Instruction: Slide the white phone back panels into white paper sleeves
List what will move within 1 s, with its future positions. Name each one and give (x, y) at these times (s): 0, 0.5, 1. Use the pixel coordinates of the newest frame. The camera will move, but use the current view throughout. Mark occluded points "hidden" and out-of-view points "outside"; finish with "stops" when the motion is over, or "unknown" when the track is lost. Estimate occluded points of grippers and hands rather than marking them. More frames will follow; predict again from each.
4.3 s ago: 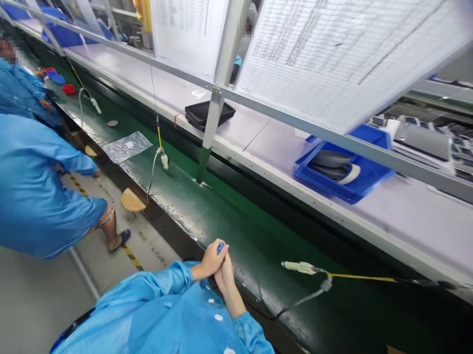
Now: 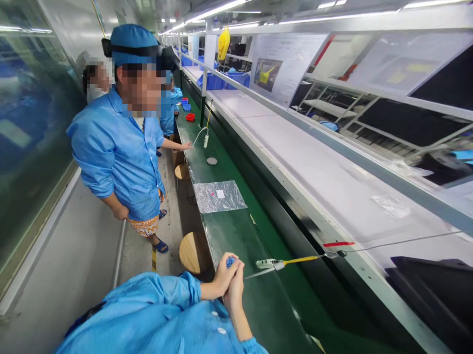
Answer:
small blue tool: hidden (235, 274) (265, 335)

